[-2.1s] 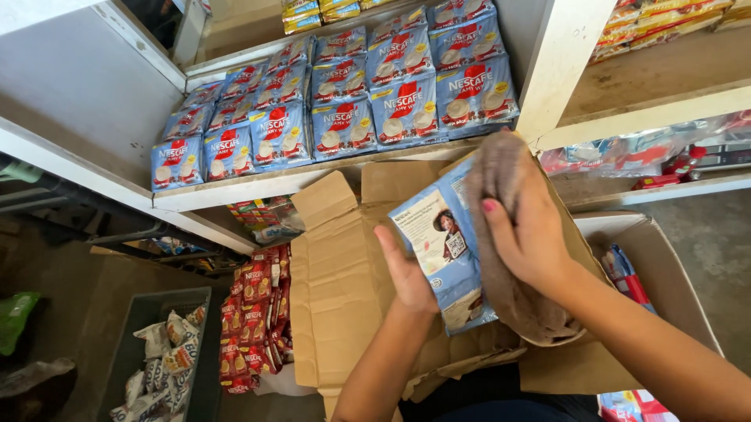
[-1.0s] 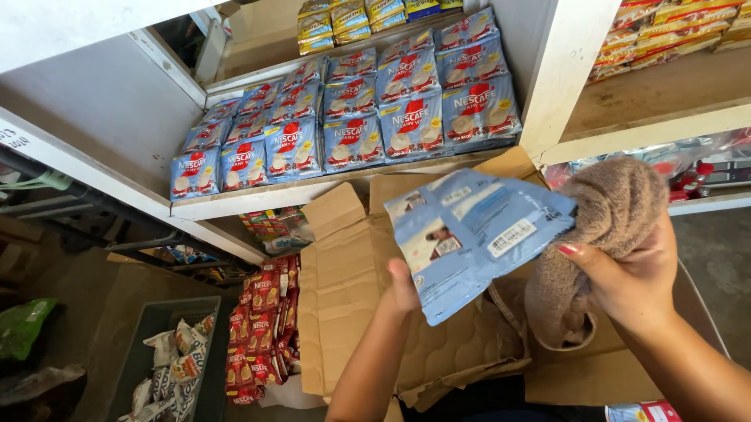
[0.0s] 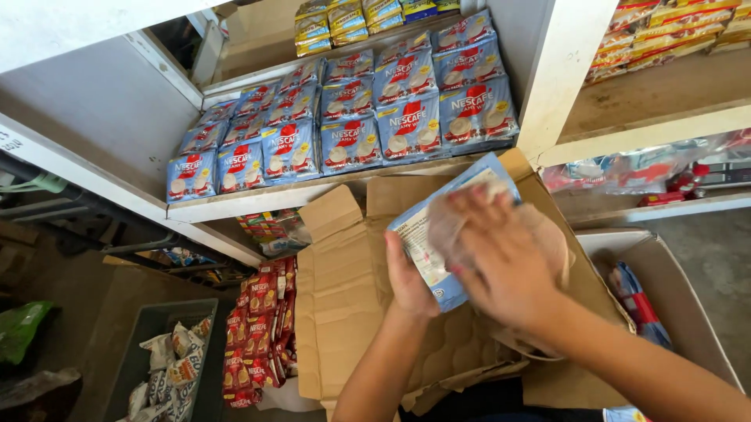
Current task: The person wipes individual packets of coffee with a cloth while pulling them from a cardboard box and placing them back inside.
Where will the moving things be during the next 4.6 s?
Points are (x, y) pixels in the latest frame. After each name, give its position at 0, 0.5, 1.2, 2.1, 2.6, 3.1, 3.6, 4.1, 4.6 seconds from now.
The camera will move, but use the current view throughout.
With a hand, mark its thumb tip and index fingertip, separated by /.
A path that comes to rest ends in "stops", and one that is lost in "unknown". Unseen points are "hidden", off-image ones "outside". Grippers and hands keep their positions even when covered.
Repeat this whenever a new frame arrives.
strip of blue Nescafe coffee packets: (452, 229) (444, 253) (444, 218) (484, 246) (478, 253) (495, 236) (468, 273) (466, 249) (464, 244)
brown cloth: (505, 252) (503, 256) (532, 287) (556, 293) (605, 243) (516, 280) (524, 278) (547, 289) (550, 300)
left hand: (390, 231)/(450, 203) (385, 246)/(450, 208) (328, 239)/(409, 190) (369, 237)/(448, 211) (406, 247)/(468, 220) (405, 246)/(462, 237) (405, 255)/(477, 240) (366, 238)/(444, 214) (357, 223)/(443, 206)
right hand: (459, 261)/(467, 229) (456, 234)/(475, 191) (538, 223)/(535, 190) (541, 271)/(548, 235) (591, 231)/(628, 190) (447, 311)/(449, 276) (500, 242)/(516, 201) (548, 259)/(560, 208) (547, 288)/(549, 238)

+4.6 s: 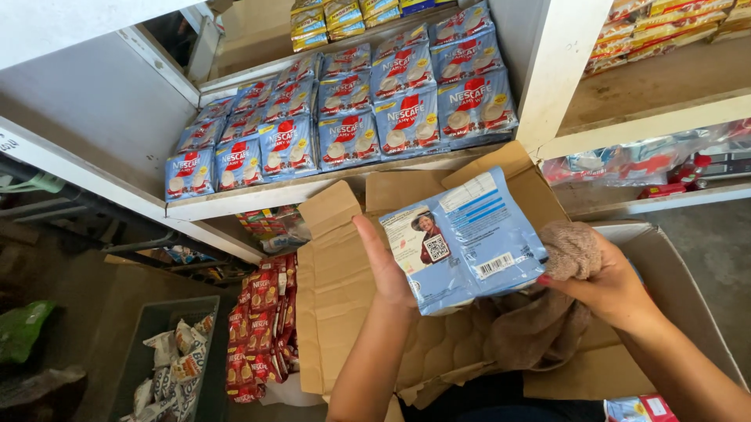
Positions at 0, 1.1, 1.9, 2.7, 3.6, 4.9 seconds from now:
strip of blue Nescafe coffee packets: (462, 240) (477, 243) (459, 259) (466, 258) (460, 223) (489, 260)
brown cloth: (548, 295) (594, 241) (505, 262) (522, 266) (545, 292) (574, 274)
left hand: (354, 219)/(440, 202) (422, 262)/(468, 234) (402, 260)/(468, 235) (400, 251)/(473, 227) (329, 234)/(438, 190) (396, 238)/(476, 232)
right hand: (546, 283)/(548, 234) (564, 219)/(609, 183) (491, 249)/(499, 217) (519, 227)/(522, 182) (539, 281)/(542, 223) (570, 261)/(584, 215)

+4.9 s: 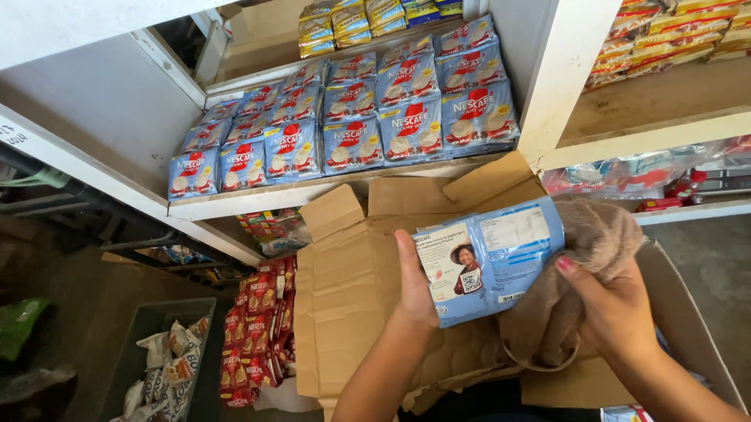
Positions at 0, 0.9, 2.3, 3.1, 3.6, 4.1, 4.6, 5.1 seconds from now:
strip of blue Nescafe coffee packets: (487, 260) (486, 287) (483, 265) (476, 270) (468, 255) (477, 253) (479, 265) (485, 248)
brown cloth: (569, 275) (515, 259) (529, 305) (568, 269) (577, 324) (563, 320) (557, 278) (548, 296)
left hand: (397, 238)/(475, 234) (424, 290)/(491, 260) (400, 275)/(468, 248) (380, 276)/(448, 247) (354, 256)/(441, 232) (369, 232)/(445, 220) (394, 253)/(470, 245) (398, 256)/(471, 240)
right hand: (566, 262)/(579, 218) (506, 278)/(512, 253) (480, 316)/(489, 298) (570, 230)/(574, 222) (606, 324)/(582, 310) (567, 321)/(559, 288) (562, 264)/(553, 236) (480, 306)/(473, 291)

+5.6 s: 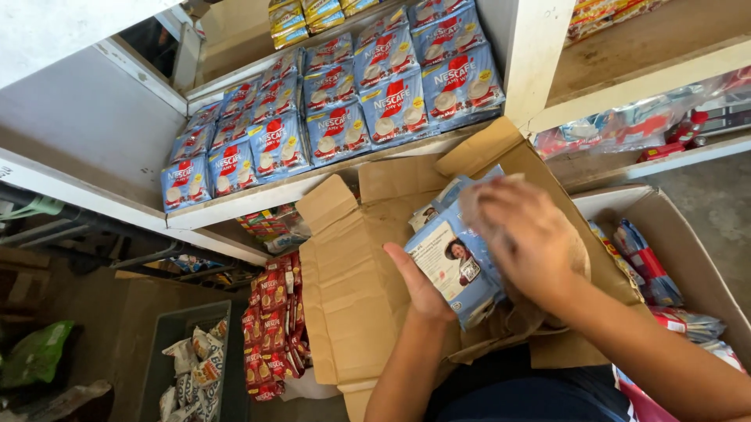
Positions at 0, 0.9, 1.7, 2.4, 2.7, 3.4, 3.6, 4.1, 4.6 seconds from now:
strip of blue Nescafe coffee packets: (458, 252) (481, 228) (462, 252) (464, 241) (474, 262) (478, 228) (451, 269) (478, 227) (457, 238)
brown cloth: (516, 252) (530, 271) (534, 261) (562, 252) (556, 237) (498, 271) (486, 231) (506, 270) (513, 264)
left hand: (383, 246)/(461, 210) (395, 245)/(464, 228) (376, 251)/(449, 233) (359, 230)/(437, 202) (390, 267)/(461, 247) (389, 269)/(458, 237) (390, 271)/(461, 240) (381, 264)/(462, 228) (375, 259)/(459, 219)
right hand: (483, 229)/(478, 211) (456, 303)/(457, 280) (514, 241)/(534, 209) (540, 250)/(571, 207) (536, 222)/(568, 180) (450, 310)/(446, 289) (468, 264)/(472, 236) (452, 303)/(452, 283) (469, 295)/(475, 267)

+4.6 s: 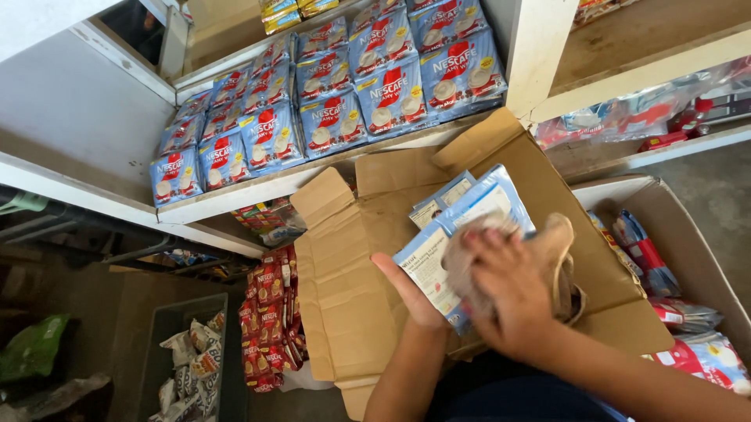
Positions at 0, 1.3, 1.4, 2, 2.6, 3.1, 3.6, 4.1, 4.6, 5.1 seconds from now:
strip of blue Nescafe coffee packets: (458, 237) (439, 237) (442, 236) (472, 249) (456, 247) (478, 219) (479, 225) (462, 253) (481, 230) (461, 258)
brown cloth: (516, 264) (541, 259) (544, 261) (565, 239) (567, 256) (526, 259) (516, 285) (497, 243) (528, 275) (521, 225)
left hand: (373, 259)/(460, 217) (338, 228)/(409, 207) (342, 229)/(410, 206) (375, 258)/(454, 213) (349, 247)/(433, 213) (377, 240)/(450, 222) (386, 238)/(448, 216) (371, 238)/(466, 208) (375, 238)/(467, 213) (366, 244)/(458, 212)
right hand: (471, 296)/(477, 267) (527, 253)/(531, 204) (531, 256)/(534, 205) (545, 217)/(562, 174) (536, 265)/(551, 224) (451, 299)/(443, 267) (454, 327)/(434, 310) (489, 254)/(484, 232) (467, 307)/(464, 274) (518, 230)/(530, 186)

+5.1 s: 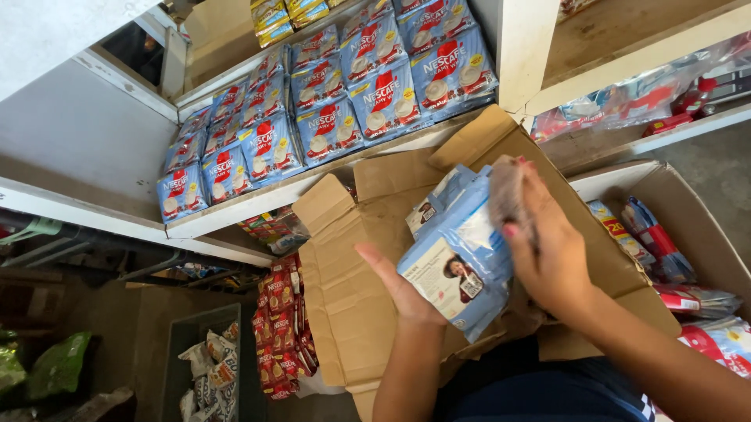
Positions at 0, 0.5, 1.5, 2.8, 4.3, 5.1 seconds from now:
strip of blue Nescafe coffee packets: (458, 258) (462, 247) (490, 212) (457, 229) (460, 243) (400, 224)
brown cloth: (514, 223) (549, 255) (521, 264) (502, 235) (538, 258) (518, 295)
left hand: (363, 248)/(453, 212) (353, 230)/(439, 207) (392, 243)/(445, 227) (433, 244)/(464, 216) (461, 282)/(457, 239) (373, 270)/(371, 220)
right hand: (511, 227)/(521, 183) (524, 246)/(526, 195) (455, 301)/(437, 277) (504, 243)/(501, 206) (520, 233)/(517, 196) (509, 335)/(484, 299)

